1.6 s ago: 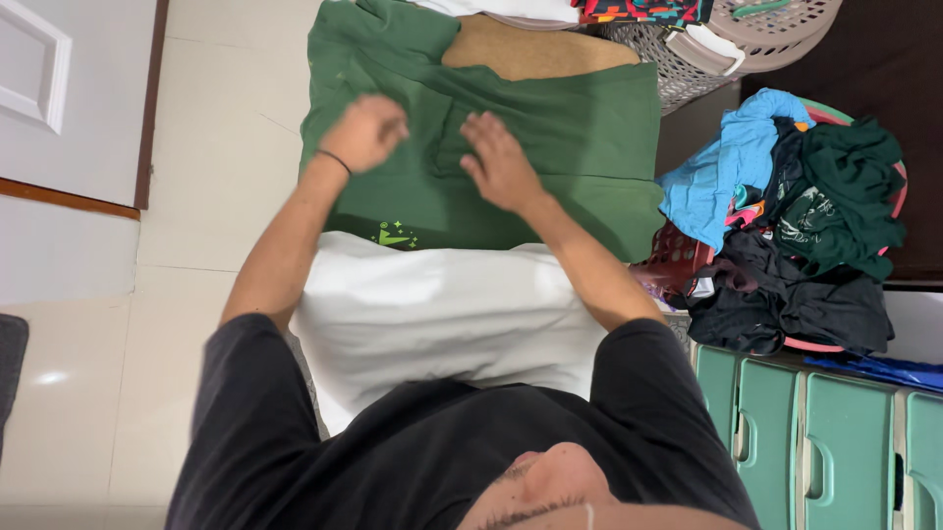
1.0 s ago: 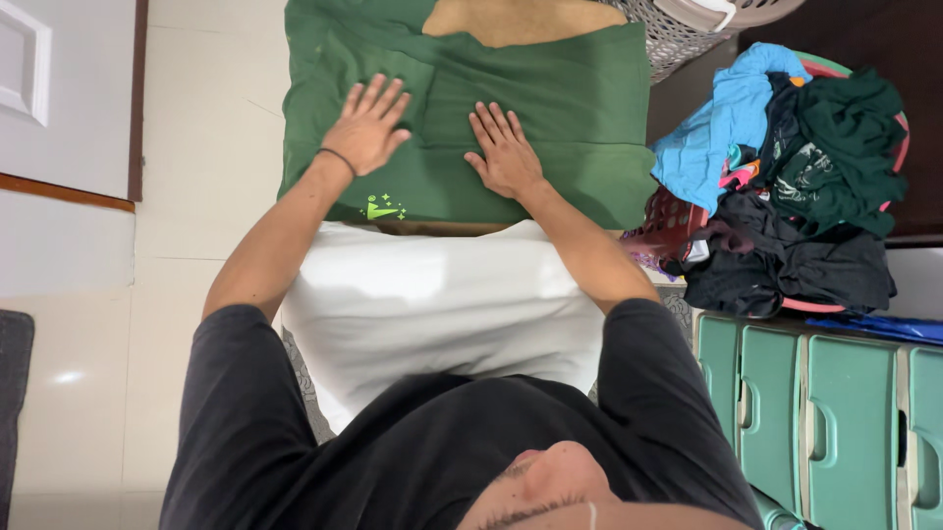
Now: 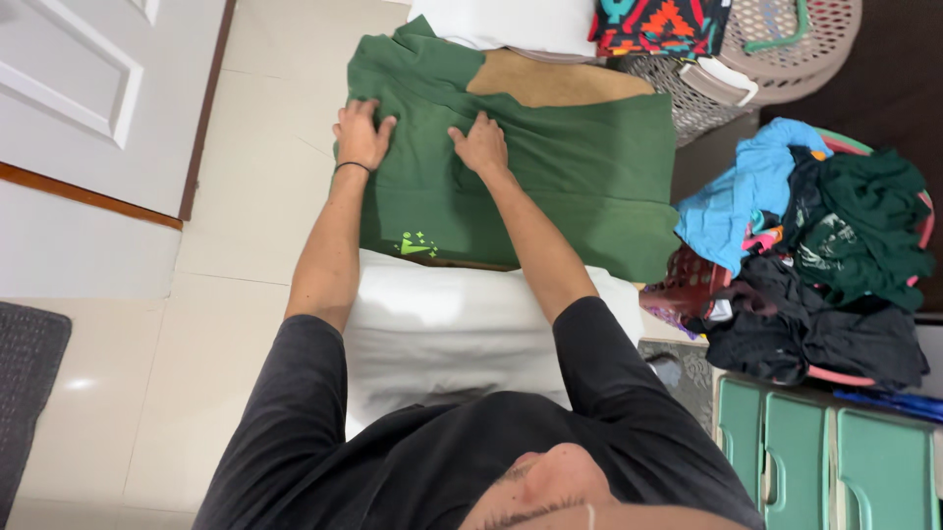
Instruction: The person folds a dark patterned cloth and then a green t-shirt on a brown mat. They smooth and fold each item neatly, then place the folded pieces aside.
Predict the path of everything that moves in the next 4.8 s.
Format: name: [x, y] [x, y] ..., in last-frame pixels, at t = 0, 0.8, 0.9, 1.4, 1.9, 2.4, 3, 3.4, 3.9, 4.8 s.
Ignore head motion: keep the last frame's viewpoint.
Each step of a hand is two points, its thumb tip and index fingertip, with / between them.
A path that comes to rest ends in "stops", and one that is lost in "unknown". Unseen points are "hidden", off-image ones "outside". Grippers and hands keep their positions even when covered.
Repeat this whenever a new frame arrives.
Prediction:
left hand: [386, 123]/[373, 102] [385, 117]/[368, 97] [385, 126]/[369, 88] [347, 111]/[344, 81] [345, 155]/[345, 138] [322, 188]/[347, 191] [346, 149]/[339, 139] [340, 153]/[328, 146] [334, 169]/[330, 153] [350, 146]/[339, 145]
right hand: [454, 130]/[480, 113] [435, 144]/[434, 138] [437, 143]/[437, 135] [437, 135]/[440, 129] [445, 144]/[448, 136] [461, 195]/[443, 201] [444, 191]/[441, 163] [427, 223]/[421, 206] [429, 231]/[423, 221] [422, 233]/[415, 220]

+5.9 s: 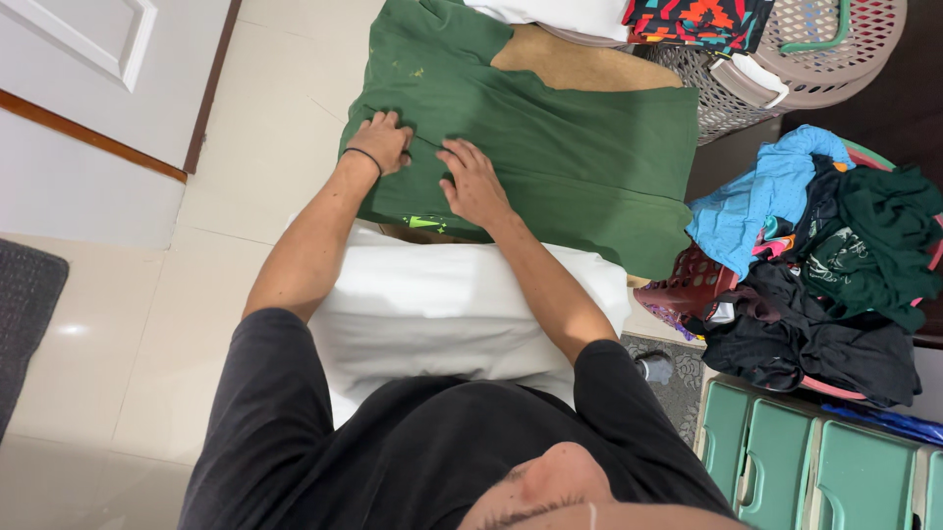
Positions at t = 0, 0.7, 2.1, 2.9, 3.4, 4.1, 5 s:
left hand: [407, 166]/[408, 143] [431, 167]/[426, 124] [411, 188]/[412, 136] [406, 175]/[395, 123] [408, 173]/[397, 122] [413, 191]/[415, 144] [408, 152]/[394, 110]
right hand: [445, 187]/[442, 158] [429, 193]/[450, 147] [411, 192]/[428, 146] [419, 181]/[449, 139] [415, 188]/[437, 147] [407, 193]/[422, 151] [445, 154]/[455, 120]

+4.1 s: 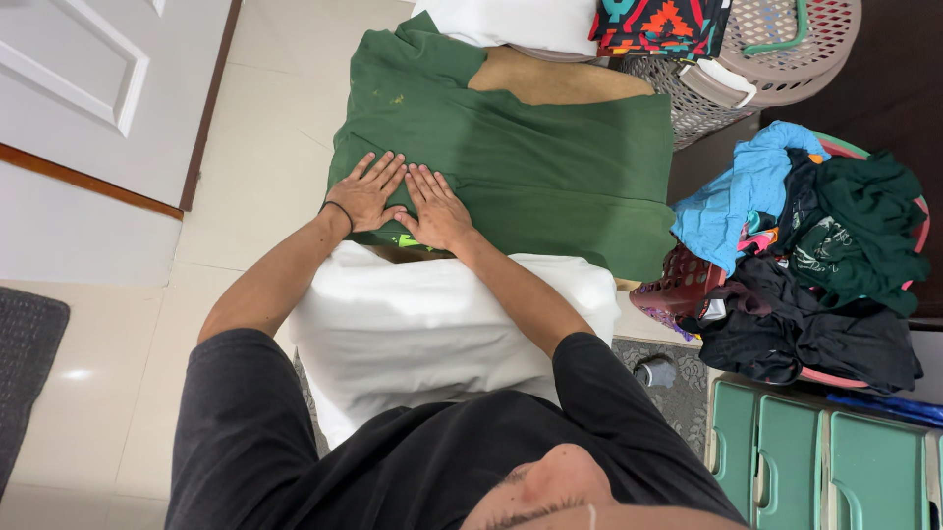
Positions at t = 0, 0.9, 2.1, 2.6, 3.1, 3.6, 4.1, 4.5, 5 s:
green t-shirt with lime print: [501, 174] [507, 175] [505, 185] [506, 167] [505, 189] [500, 199] stops
left hand: [404, 210]/[404, 164] [397, 173]/[382, 133] [378, 3]/[373, 3] outside [333, 122]/[336, 130] [336, 160]/[340, 167] [358, 187]/[356, 181] [358, 191]/[359, 185] [352, 199]/[354, 187]
right hand: [398, 213]/[411, 171] [433, 173]/[441, 140] [667, 118]/[671, 100] [704, 130]/[715, 112] [681, 202]/[689, 191] [675, 240]/[673, 227] [615, 204]/[612, 192] [417, 199]/[433, 159] [439, 213]/[440, 195]

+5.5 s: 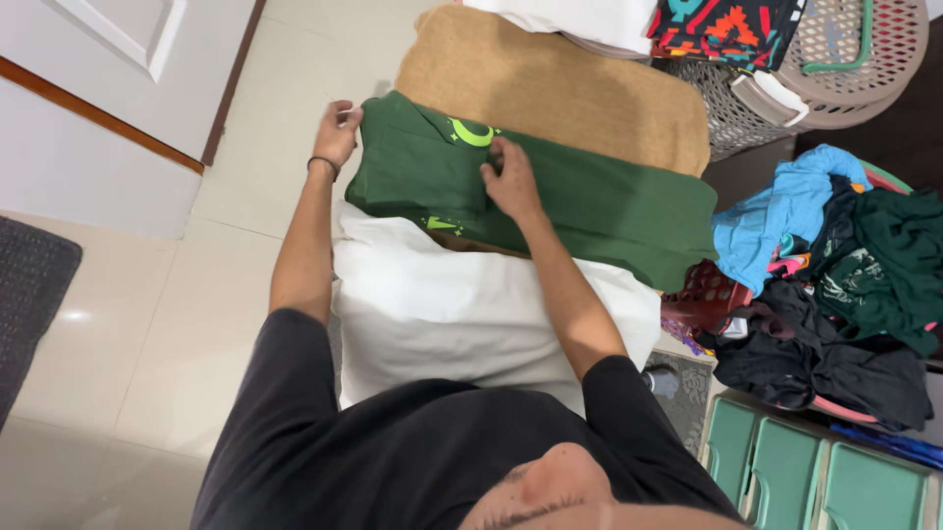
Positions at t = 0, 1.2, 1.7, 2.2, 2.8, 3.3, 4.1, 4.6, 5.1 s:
left hand: [357, 111]/[352, 106] [338, 109]/[342, 86] [383, 149]/[366, 140] [381, 171]/[374, 164] [392, 136]/[385, 117] [382, 145]/[384, 118] [428, 167]/[429, 130] stops
right hand: [484, 169]/[494, 142] [483, 173]/[491, 156] [469, 196]/[480, 163] [473, 195]/[478, 180] [477, 161]/[489, 138] [480, 167]/[485, 143] [435, 169]/[455, 131] [439, 165]/[471, 131] [554, 162]/[579, 134]

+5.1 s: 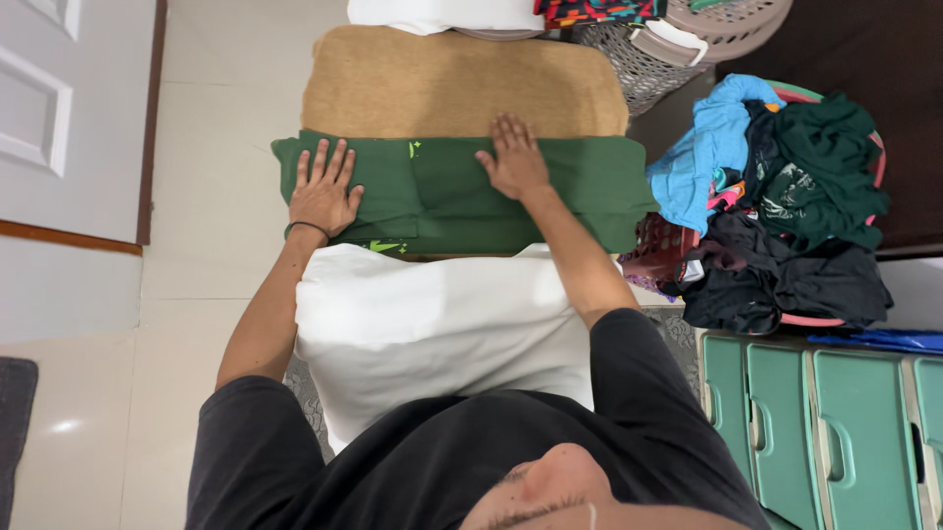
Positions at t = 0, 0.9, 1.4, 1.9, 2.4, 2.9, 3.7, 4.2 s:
green t-shirt with lime print: [464, 194] [462, 195] [456, 189] [461, 192] [454, 191] [460, 193] [482, 184] [476, 129]
left hand: [360, 187]/[350, 149] [497, 180]/[489, 144] [512, 181]/[498, 136] [511, 177]/[499, 134] [510, 176]/[498, 137] [468, 125]/[459, 95] [300, 219]/[300, 221] [380, 222]/[367, 175]
right hand: [480, 153]/[498, 119] [502, 152]/[513, 119] [603, 125]/[624, 118] [575, 125]/[596, 107] [628, 132]/[640, 140] [633, 171]/[641, 190] [667, 103]/[662, 92] outside

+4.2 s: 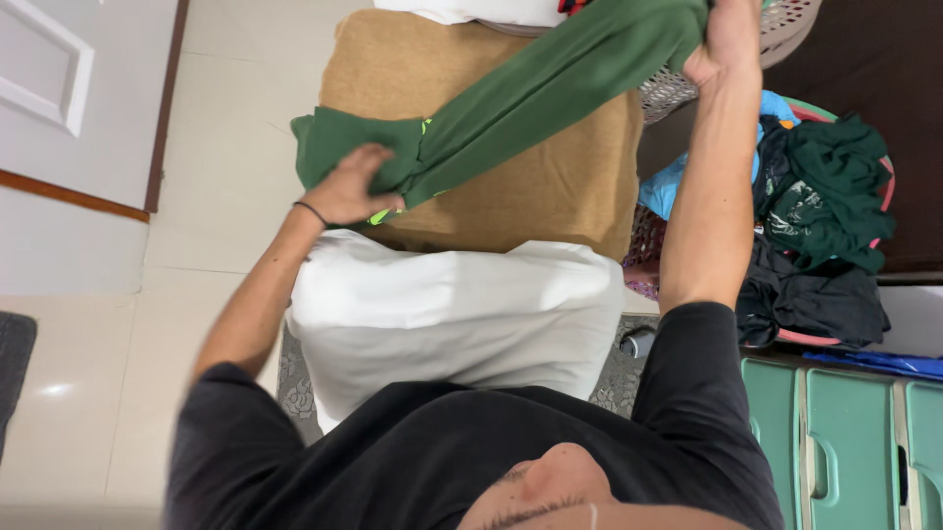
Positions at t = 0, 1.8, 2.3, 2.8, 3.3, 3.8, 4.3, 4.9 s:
green t-shirt with lime print: [494, 118] hidden [343, 64] [478, 75] [500, 148] [486, 153] [437, 144] [432, 142]
left hand: [391, 203]/[381, 156] [305, 163]/[280, 151] [319, 139]/[312, 101] [372, 145]/[378, 77] [424, 179]/[430, 141] [480, 124]/[483, 125] [513, 130]/[503, 103] [498, 118]/[489, 87]

